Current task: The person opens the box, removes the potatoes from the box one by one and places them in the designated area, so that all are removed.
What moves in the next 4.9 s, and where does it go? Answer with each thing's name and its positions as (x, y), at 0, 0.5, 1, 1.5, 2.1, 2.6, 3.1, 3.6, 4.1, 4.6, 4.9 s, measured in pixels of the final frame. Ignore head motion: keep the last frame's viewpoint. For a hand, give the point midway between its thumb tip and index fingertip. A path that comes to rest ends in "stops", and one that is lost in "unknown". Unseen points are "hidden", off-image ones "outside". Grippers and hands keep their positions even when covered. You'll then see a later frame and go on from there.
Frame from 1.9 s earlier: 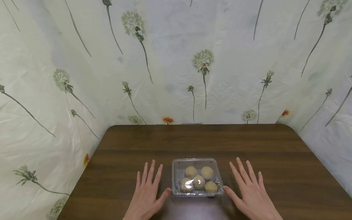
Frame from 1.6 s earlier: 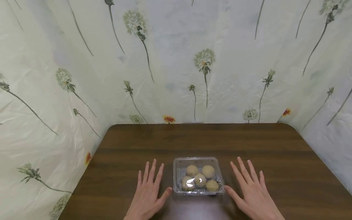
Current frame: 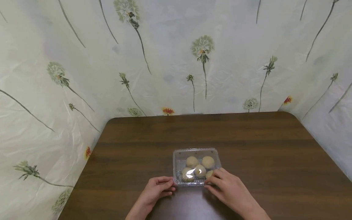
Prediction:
clear plastic clamshell box: (197, 167) (198, 167) (197, 167) (198, 167) (198, 165) (198, 165) (198, 164) (197, 156) stops
right hand: (211, 183) (209, 182) (209, 181) (209, 182) (209, 181) (210, 181) (211, 172) (226, 165) (227, 174) (220, 171) (216, 169)

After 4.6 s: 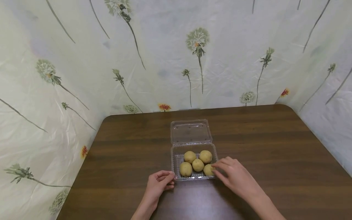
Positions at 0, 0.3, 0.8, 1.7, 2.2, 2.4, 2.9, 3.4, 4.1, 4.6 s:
small yellow potato: (209, 170) (209, 170) (208, 170) (207, 170) (206, 168) (206, 168) (206, 166) (207, 166) (209, 164) (213, 163)
left hand: (181, 171) (182, 171) (182, 171) (182, 171) (182, 171) (182, 171) (181, 170) (181, 164) (181, 161) (181, 161)
right hand: (217, 167) (214, 165) (214, 168) (209, 167) (208, 168) (207, 167) (207, 164) (209, 163) (213, 160) (217, 157)

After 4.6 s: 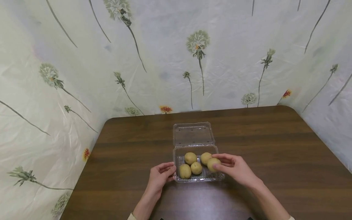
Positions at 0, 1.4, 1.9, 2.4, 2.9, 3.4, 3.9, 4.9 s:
small yellow potato: (214, 165) (225, 156) (229, 154) (230, 153) (231, 153) (231, 153) stops
right hand: (218, 159) (230, 150) (234, 148) (235, 148) (234, 147) (234, 148) (234, 147) (241, 147)

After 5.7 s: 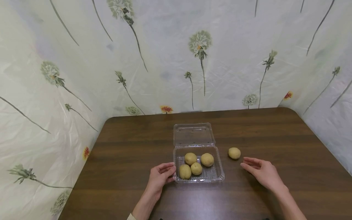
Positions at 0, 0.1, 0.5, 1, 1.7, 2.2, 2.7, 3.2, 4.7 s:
right hand: (246, 159) (245, 160) (239, 162) (232, 162) (223, 158) (219, 156) (213, 154) (210, 155) (204, 159)

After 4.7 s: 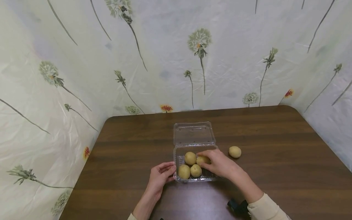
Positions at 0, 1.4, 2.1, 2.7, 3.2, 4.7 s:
small yellow potato: (203, 161) (207, 162) (209, 162) (217, 161) (221, 161) (232, 162)
right hand: (204, 158) (212, 156) (214, 157) (222, 155) (226, 156) (238, 155)

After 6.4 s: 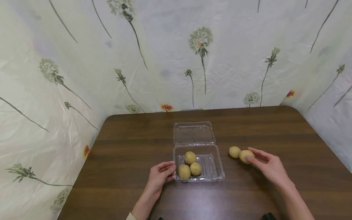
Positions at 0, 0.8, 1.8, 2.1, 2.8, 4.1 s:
right hand: (252, 150) (254, 148) (253, 146) (253, 146) (256, 148) (251, 161)

